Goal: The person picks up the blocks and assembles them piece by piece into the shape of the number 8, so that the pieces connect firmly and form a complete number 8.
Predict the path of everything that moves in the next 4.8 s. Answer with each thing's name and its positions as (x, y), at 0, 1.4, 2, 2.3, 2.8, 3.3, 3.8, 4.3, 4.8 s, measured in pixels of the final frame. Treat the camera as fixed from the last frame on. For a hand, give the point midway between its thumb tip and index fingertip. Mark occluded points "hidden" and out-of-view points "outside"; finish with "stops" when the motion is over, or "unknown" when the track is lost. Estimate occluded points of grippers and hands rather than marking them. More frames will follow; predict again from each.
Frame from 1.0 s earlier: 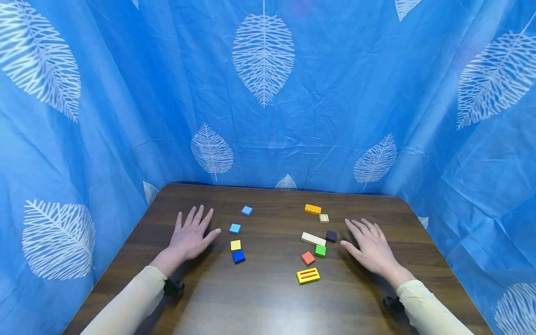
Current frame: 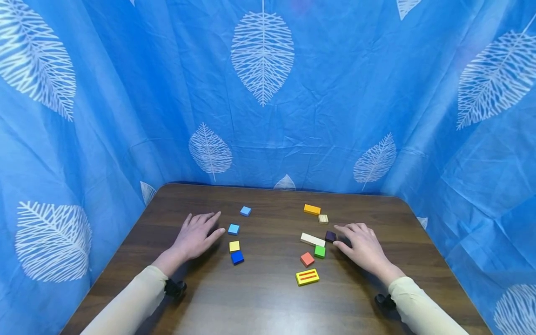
long cream wooden block: (313, 239) (313, 239) (312, 239) (311, 239) (312, 239) (310, 238) (295, 236) (281, 235) (280, 235)
left hand: (222, 223) (230, 228) stops
right hand: (337, 237) (325, 244) (325, 244) (325, 243) (325, 245) (322, 242) (307, 239) (293, 238) (293, 239)

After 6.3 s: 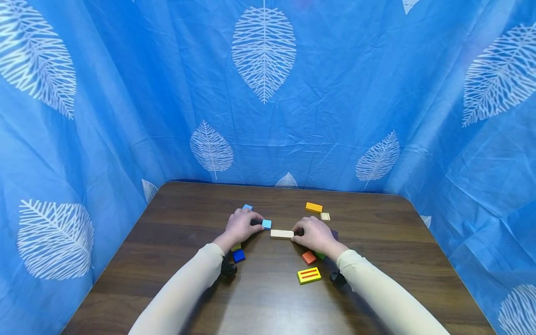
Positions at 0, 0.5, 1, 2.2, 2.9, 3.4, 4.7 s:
left hand: (265, 224) (266, 225) (266, 226) (266, 226) (265, 225) (250, 220) (232, 246)

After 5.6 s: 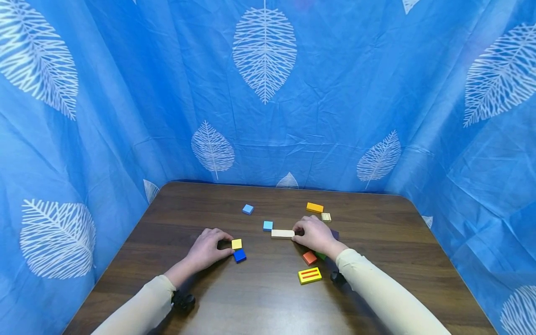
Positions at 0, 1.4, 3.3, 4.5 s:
yellow square block: (236, 244) (262, 237) (267, 240) (267, 241)
left hand: (235, 247) (260, 238) (265, 243) (265, 243)

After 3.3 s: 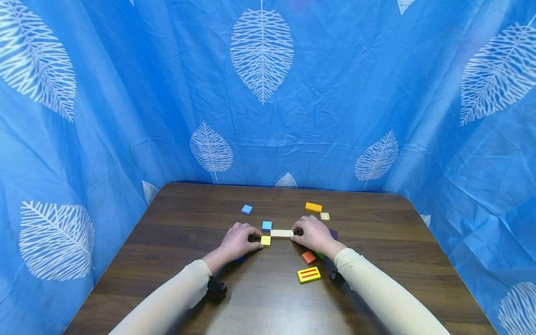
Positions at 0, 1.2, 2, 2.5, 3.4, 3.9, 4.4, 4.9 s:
right hand: (294, 237) (294, 238) (312, 215) (330, 218) (340, 232) (339, 235) stops

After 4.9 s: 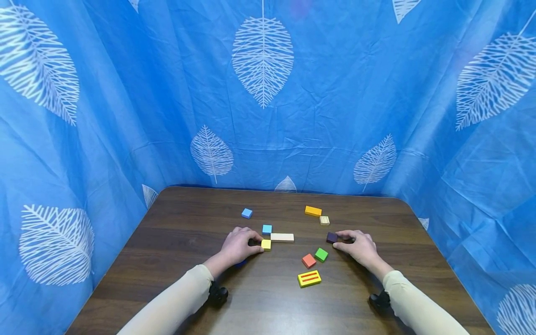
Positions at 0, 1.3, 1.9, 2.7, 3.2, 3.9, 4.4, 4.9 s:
dark purple square block: (332, 237) (332, 237) (331, 237) (314, 229) (302, 229) (298, 230) stops
right hand: (338, 240) (338, 240) (338, 241) (319, 231) (307, 231) (304, 231) stops

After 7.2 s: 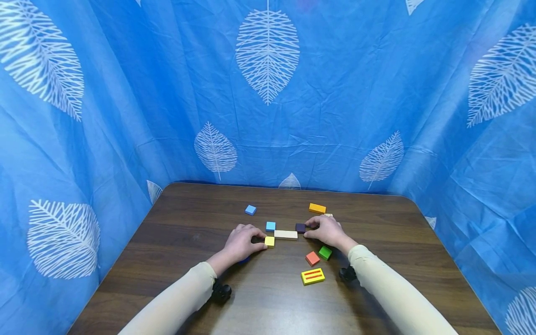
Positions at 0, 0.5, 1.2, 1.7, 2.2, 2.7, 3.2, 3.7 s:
right hand: (307, 230) (309, 231) (317, 228) (321, 232) (321, 241) (318, 252) (317, 257) (317, 258)

